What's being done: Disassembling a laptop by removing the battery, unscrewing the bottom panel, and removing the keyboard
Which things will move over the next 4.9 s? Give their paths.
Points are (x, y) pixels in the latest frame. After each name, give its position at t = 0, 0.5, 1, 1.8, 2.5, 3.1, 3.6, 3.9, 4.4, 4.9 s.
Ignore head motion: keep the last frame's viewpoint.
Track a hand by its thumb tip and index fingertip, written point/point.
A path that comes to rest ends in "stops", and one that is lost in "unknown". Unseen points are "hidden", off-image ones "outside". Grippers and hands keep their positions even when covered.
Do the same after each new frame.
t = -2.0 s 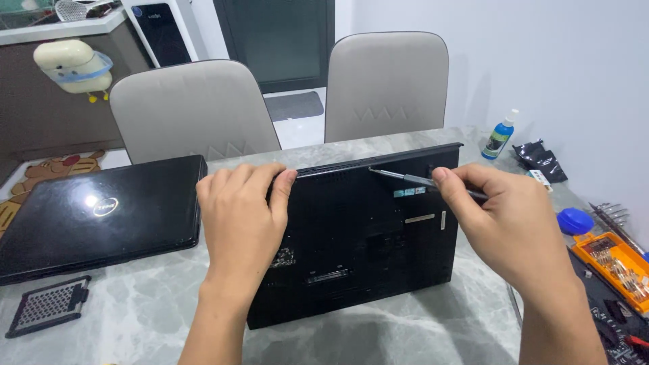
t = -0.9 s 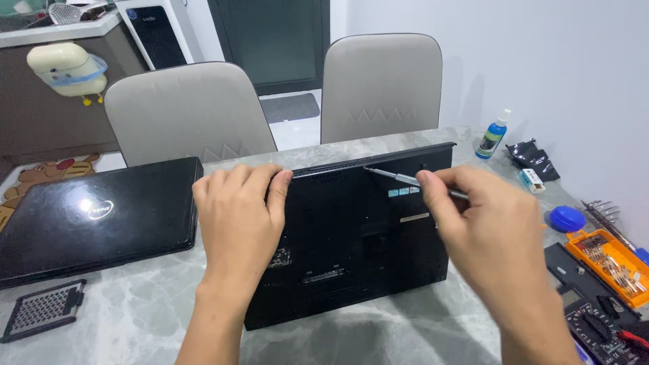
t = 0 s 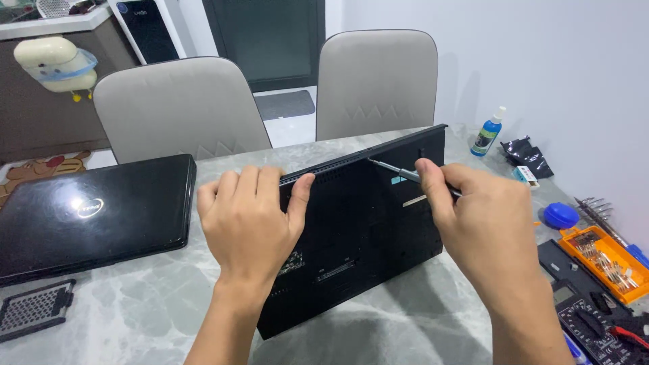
black ThinkPad laptop: (345, 231) (346, 232) (344, 235) (342, 242) (358, 245) (357, 249) (358, 248) (357, 249) (352, 233) (351, 226)
slim gray precision screwdriver: (412, 175) (414, 176) (405, 170) (395, 173) (463, 251) (510, 306) (518, 318) stops
blue-handled screwdriver: (571, 347) (571, 347) (571, 347) hidden hidden hidden (573, 362) (629, 339) (489, 165) (457, 157)
left hand: (310, 172)/(276, 186) (309, 174)/(280, 183) (309, 175)/(282, 182) (301, 177)/(280, 183) (304, 182)/(278, 186) (300, 188)/(276, 188) (302, 190)/(278, 186) (303, 189)/(279, 185) (302, 181)/(278, 179) (300, 172)/(279, 176)
right hand: (421, 167)/(440, 207) (410, 183)/(417, 173) (422, 172)/(423, 178) (406, 179)/(445, 204) (489, 237)/(503, 256) (520, 323)/(537, 326) outside outside (541, 146)/(522, 169) (513, 137)/(495, 161)

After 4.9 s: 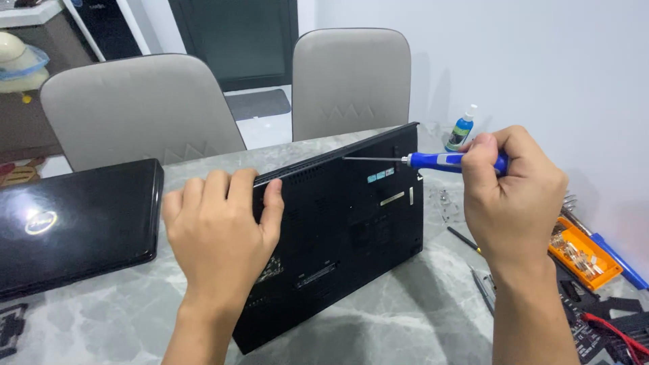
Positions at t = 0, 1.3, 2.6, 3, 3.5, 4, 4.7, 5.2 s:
blue-handled screwdriver: (436, 161) (432, 171) (438, 184) (449, 183) (454, 192) (457, 190) (451, 182) (447, 190)
right hand: (487, 138)/(471, 162) (437, 177)/(448, 163) (449, 189)/(475, 121) (467, 183)/(513, 122) (476, 187)/(537, 136) (451, 201)/(512, 142) (450, 194)/(501, 156) (456, 188)/(476, 162)

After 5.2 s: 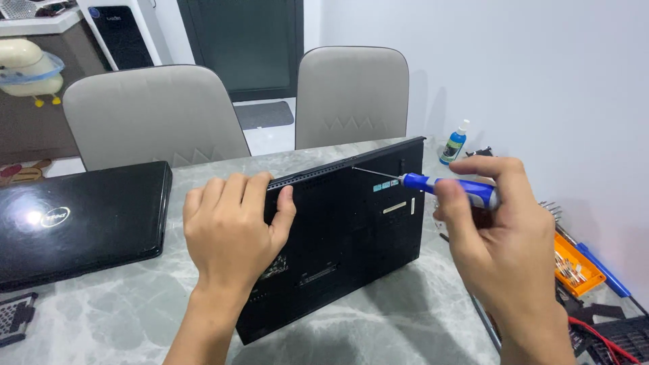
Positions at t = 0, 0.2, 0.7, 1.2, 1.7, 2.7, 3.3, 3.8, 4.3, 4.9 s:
black ThinkPad laptop: (333, 238) (333, 239) (333, 238) (333, 240) (331, 241) (335, 248) (344, 247) (344, 251) (364, 269) (368, 337)
blue-handled screwdriver: (428, 185) (430, 186) (432, 185) (451, 187) (431, 278) (381, 245) (503, 246) (497, 259) (538, 318) outside
left hand: (284, 183)/(265, 184) (285, 184)/(266, 183) (285, 185)/(266, 185) (285, 184)/(266, 185) (285, 190)/(267, 185) (289, 191)/(268, 188) (299, 201)/(271, 190) (317, 243)/(259, 219) (331, 289)/(275, 270) outside
right hand: (440, 187)/(458, 166) (432, 202)/(453, 166) (448, 187)/(453, 180) (473, 193)/(478, 185) (421, 209)/(419, 231) (366, 181)/(376, 196) (475, 206)/(487, 217) (472, 218)/(474, 224) (515, 219)/(477, 224) (549, 333)/(532, 316)

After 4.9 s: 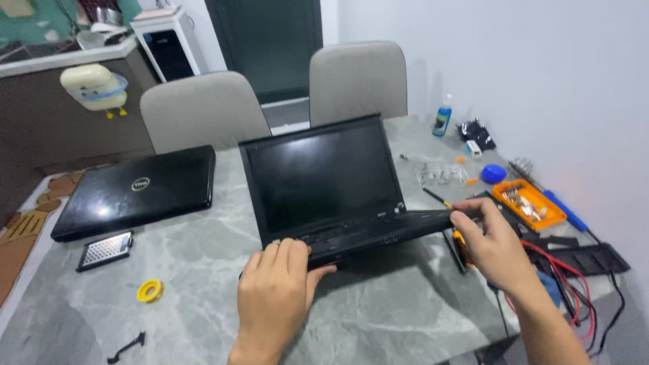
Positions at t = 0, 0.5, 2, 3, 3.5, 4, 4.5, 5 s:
black ThinkPad laptop: (335, 213) (342, 234) (344, 251) (347, 256) stops
black palm rest panel with touchpad: (370, 235) (364, 303) (361, 332) stops
left hand: (335, 261)/(301, 261) (309, 338)/(318, 310) (280, 322)/(264, 344) (271, 295)/(257, 318) (279, 289)/(257, 316) (272, 291)/(258, 316) (268, 294)/(259, 320) (281, 326)/(262, 324)
right hand: (456, 214)/(453, 210) (462, 306)/(462, 282) (438, 310)/(464, 320) (427, 269)/(446, 289) (423, 267)/(453, 291) (424, 267)/(457, 293) (427, 268)/(448, 287) (432, 278)/(459, 303)

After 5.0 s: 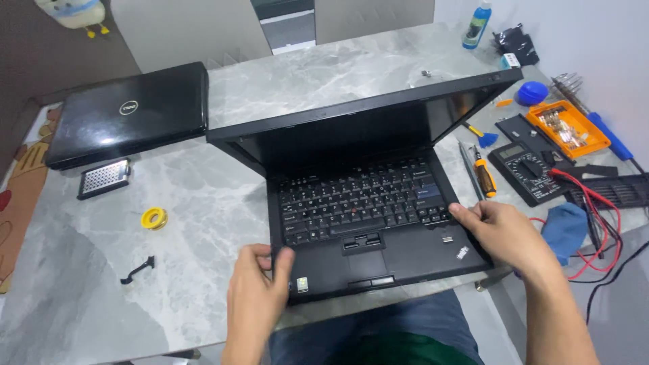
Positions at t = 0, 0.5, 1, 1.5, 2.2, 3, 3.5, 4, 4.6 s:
black palm rest panel with touchpad: (373, 263) (370, 265) (369, 280) (367, 255) (359, 216) (364, 218) (365, 216) stops
left hand: (288, 256)/(269, 253) (314, 302)/(271, 263) (292, 323)/(248, 277) (264, 276)/(261, 259) (297, 252)/(274, 217) (303, 251)/(285, 225) stops
right hand: (451, 209)/(478, 235) (446, 211)/(474, 234) (461, 233)/(482, 252) (461, 211)/(476, 227) (441, 177)/(454, 191) (392, 255)/(399, 247) (389, 249)/(394, 251) (387, 248)/(393, 248) (393, 251)/(392, 237)

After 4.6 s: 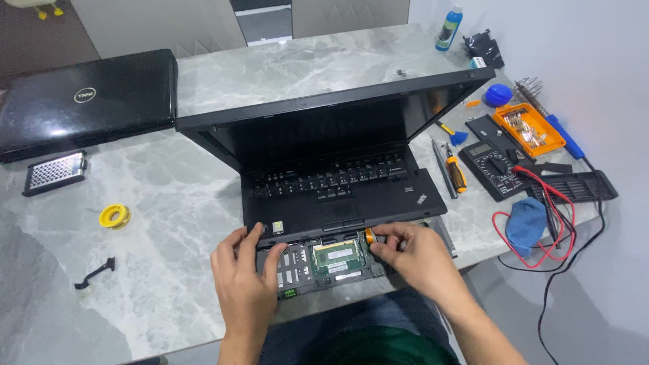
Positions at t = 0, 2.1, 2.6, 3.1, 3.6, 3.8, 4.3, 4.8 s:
blue-handled screwdriver: hidden hidden hidden hidden hidden hidden (482, 310) (438, 340)
black palm rest panel with touchpad: (343, 207) hidden (189, 86) (203, 94) (203, 94) (199, 88) stops
right hand: (372, 246)/(371, 232) (408, 253)/(405, 250) (403, 245)/(403, 248) (411, 265)/(422, 235) (415, 251)/(422, 232) (418, 255)/(425, 231) (478, 243)/(467, 236) (429, 319)/(410, 307)

